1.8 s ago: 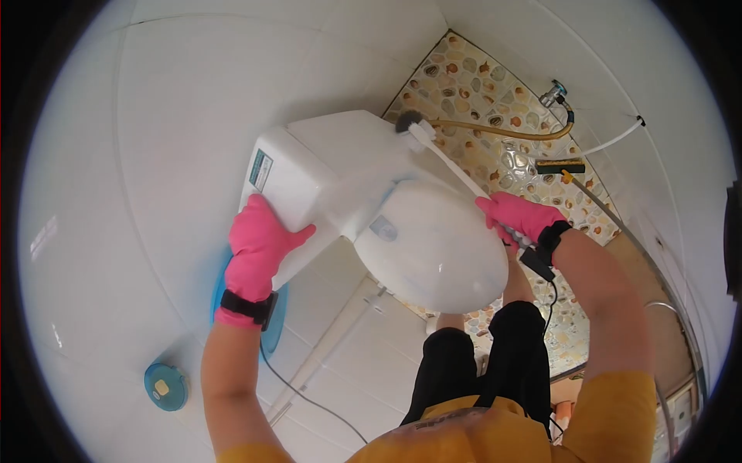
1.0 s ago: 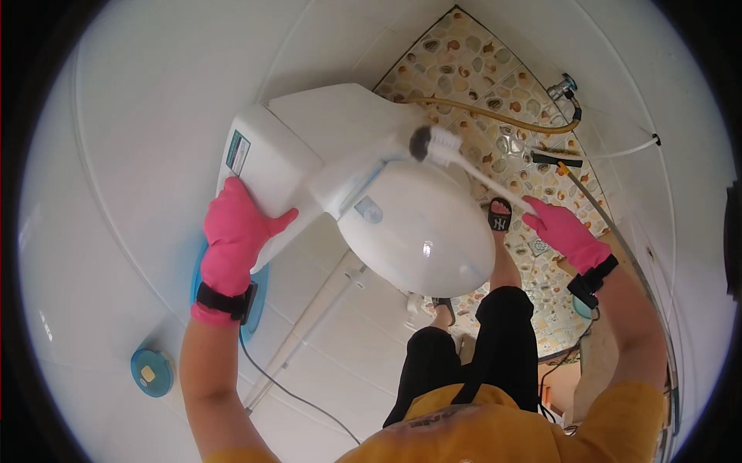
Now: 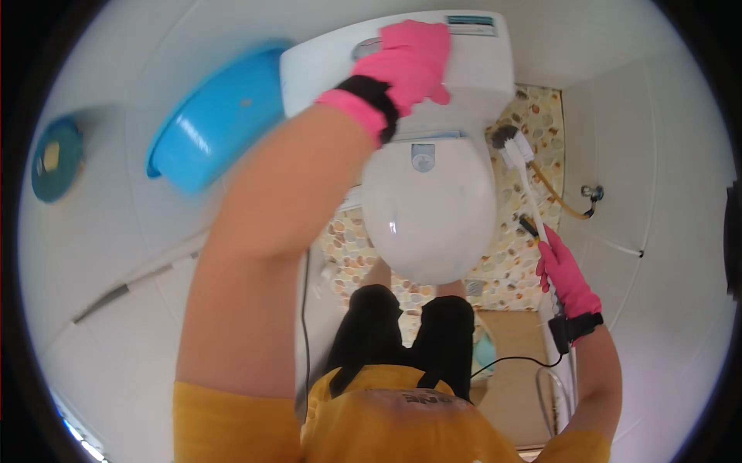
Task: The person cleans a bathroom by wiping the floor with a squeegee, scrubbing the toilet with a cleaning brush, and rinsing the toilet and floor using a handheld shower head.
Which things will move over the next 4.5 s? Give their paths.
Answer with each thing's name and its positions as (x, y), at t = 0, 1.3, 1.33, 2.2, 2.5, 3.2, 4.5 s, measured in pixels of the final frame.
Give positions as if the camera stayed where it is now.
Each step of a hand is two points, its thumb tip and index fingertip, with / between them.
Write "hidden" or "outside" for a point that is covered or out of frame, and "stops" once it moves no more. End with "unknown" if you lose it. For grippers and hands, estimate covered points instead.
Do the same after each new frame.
white long-handled toilet brush: (531, 199) (315, 188) (313, 187) (316, 187) (317, 188) (336, 162) (338, 269)
left hand: (445, 94)/(433, 46) (325, 237)/(331, 224) (320, 231)/(325, 219) (331, 251)/(339, 247) (338, 258)/(339, 258) (329, 196)/(335, 197) (321, 339)/(337, 338)
right hand: (541, 247)/(543, 225) (318, 209)/(323, 198) (315, 206)/(320, 196) (313, 189)/(315, 189) (315, 187)/(315, 194) (344, 149)/(339, 154) (335, 267)/(329, 251)

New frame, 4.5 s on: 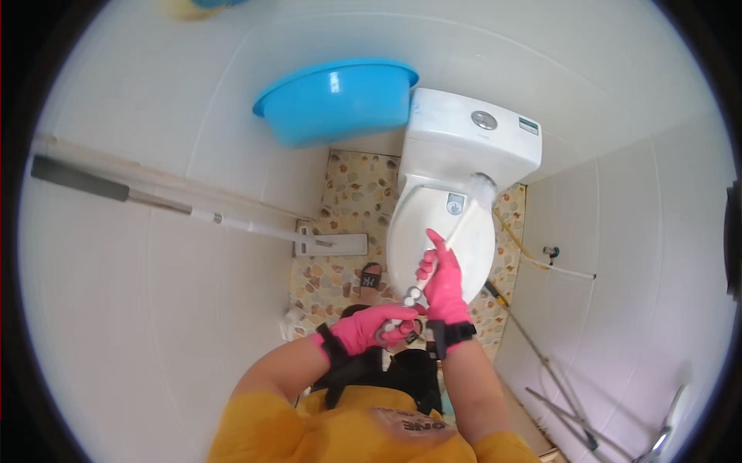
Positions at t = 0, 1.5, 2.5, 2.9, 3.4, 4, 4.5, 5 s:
white long-handled toilet brush: (451, 237) (458, 283) (467, 340) (486, 360) (457, 354) (417, 354) (320, 338) (294, 326)
white handheld shower head with hose: (674, 414) (674, 414) hidden hidden hidden hidden (650, 408) (639, 315)
left hand: (410, 312)/(420, 314) (408, 301)/(401, 295) (431, 382)/(426, 376) (462, 395)/(451, 372) (442, 379)/(434, 369) (398, 380)/(395, 373) (311, 366)/(314, 361) (291, 352)/(293, 351)
right hand: (442, 239)/(431, 231) (558, 438)/(567, 429) unknown

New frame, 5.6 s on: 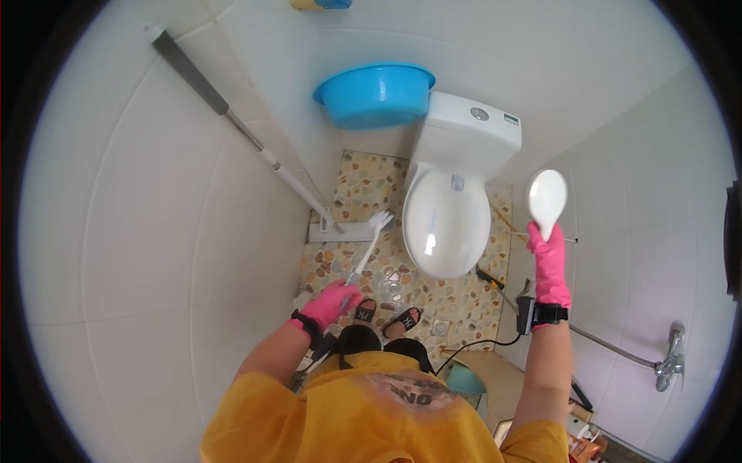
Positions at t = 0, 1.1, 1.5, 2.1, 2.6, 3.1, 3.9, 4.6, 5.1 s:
white long-handled toilet brush: (364, 259) (456, 239) (437, 234) (430, 234) (454, 213) (484, 236) (551, 250) (522, 262) (521, 231)
white handheld shower head with hose: (547, 205) (460, 230) (420, 230) (401, 249) (423, 302) (447, 242) (476, 159) (448, 104) (453, 81)
left hand: (352, 282)/(353, 285) (447, 252)/(449, 254) (436, 272)/(435, 257) (430, 276)/(432, 269) (434, 307)/(439, 304) (454, 262)/(446, 270) (479, 171)/(475, 191) (452, 109)/(455, 131) (460, 88)/(461, 108)
right hand: (532, 222)/(534, 217) (453, 245)/(457, 237) (416, 244)/(422, 236) (431, 241)/(431, 241) (447, 214)/(445, 214) (477, 245)/(475, 238) (548, 263)/(543, 251) (512, 296)/(512, 292) (515, 270)/(515, 266)

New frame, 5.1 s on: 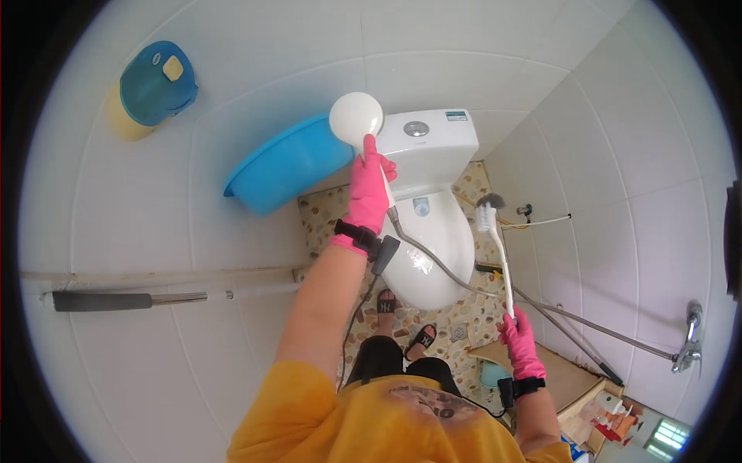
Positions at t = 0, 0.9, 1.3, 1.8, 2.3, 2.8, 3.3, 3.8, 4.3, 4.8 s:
white long-handled toilet brush: (504, 264) (531, 243) (534, 201) (510, 218) (456, 220) (397, 220) (443, 260) (469, 302) (460, 322) (436, 302)
white handheld shower head with hose: (359, 128) (483, 126) (498, 174) (466, 204) (396, 241) (352, 256) (398, 295) (429, 314) (402, 317) (355, 311)
left hand: (372, 136)/(385, 159) (484, 133)/(480, 160) (502, 183)/(502, 205) (475, 215)/(477, 230) (399, 248)/(411, 263) (353, 266)/(369, 278) (400, 303)/(410, 317) (430, 324)/(436, 335) (407, 325)/(419, 333) (358, 320)/(377, 324)
right hand: (507, 314)/(506, 305) (526, 275)/(530, 264) (534, 211)/(529, 208) (521, 237)/(516, 234) (478, 240)/(477, 230) (417, 222)/(421, 216) (451, 287)/(453, 295) (471, 330)/(466, 340) (469, 342)/(471, 348) (451, 313)/(459, 319)

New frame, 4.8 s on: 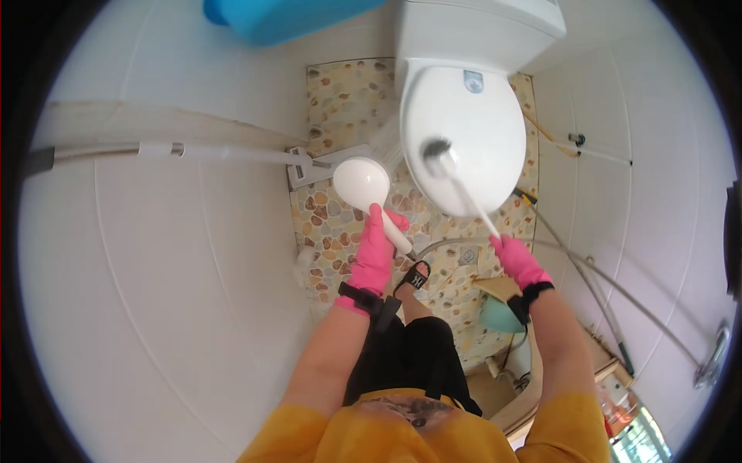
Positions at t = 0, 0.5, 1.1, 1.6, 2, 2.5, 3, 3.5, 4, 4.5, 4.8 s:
white long-handled toilet brush: (474, 205) (477, 143) (513, 218) (495, 218) (491, 219) (501, 225) (598, 52) (622, 184) (589, 248) (563, 201) (540, 229)
white handheld shower head with hose: (366, 191) (337, 126) (476, 136) (458, 201) (385, 188) (401, 216) (452, 167) (475, 16) outside (441, 0) (538, 12)
white oval toilet lid: (465, 138) (465, 138) (465, 138) (465, 138) (465, 138) (465, 138) (495, 48) (495, 28) stops
left hand: (369, 204)/(396, 217) (339, 141)/(368, 156) (470, 147)/(472, 176) (455, 211)/(452, 233) (390, 201)/(405, 216) (403, 230)/(413, 245) (457, 197)/(468, 217) (484, 34)/(494, 82) (536, 25)/(533, 70) (447, 16)/(456, 57) (541, 21)/(532, 58)
right hand: (493, 225)/(499, 237) (480, 185)/(484, 196) (492, 219)/(495, 212) (479, 217)/(483, 212) (475, 213)/(475, 214) (486, 221)/(485, 221) (578, 51)/(572, 40) (602, 208)/(601, 180) (561, 291)/(571, 267) (539, 262)/(553, 238) (515, 287)/(531, 267)

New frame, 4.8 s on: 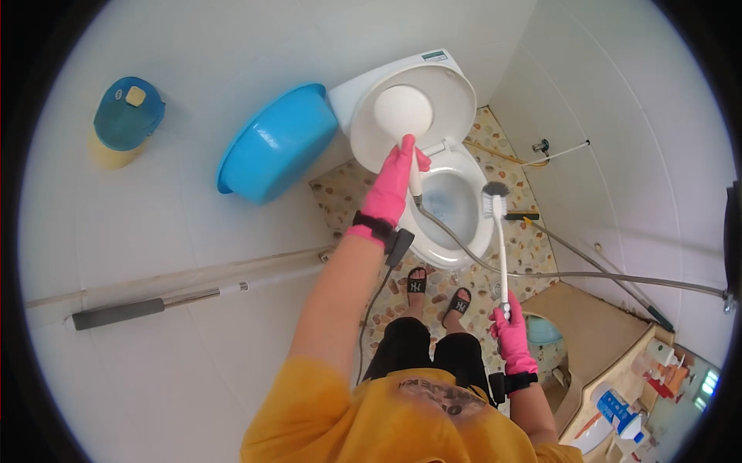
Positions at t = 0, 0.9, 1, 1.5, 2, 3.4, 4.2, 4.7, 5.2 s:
white long-handled toilet brush: (502, 259) (503, 253) (501, 252) (480, 232) (422, 183) (500, 278) (499, 246) (486, 244) (486, 246)
white handheld shower head with hose: (406, 123) (353, 190) (348, 196) (380, 173) (337, 217) (445, 256) (446, 241) (371, 207) (368, 209)
left hand: (406, 135)/(421, 157) (355, 193)/(373, 210) (351, 196)/(373, 210) (377, 177)/(400, 192) (337, 222)/(357, 232) (442, 259)/(449, 281) (444, 246)/(442, 265) (370, 215)/(388, 230) (372, 219)/(393, 228)
right hand: (495, 311)/(507, 290) (498, 303)/(509, 282) (498, 303)/(508, 282) (484, 268)/(486, 256) (418, 195)/(409, 202) (517, 310)/(516, 294) (485, 257)/(488, 255) (471, 248)/(472, 247) (471, 248)/(473, 248)

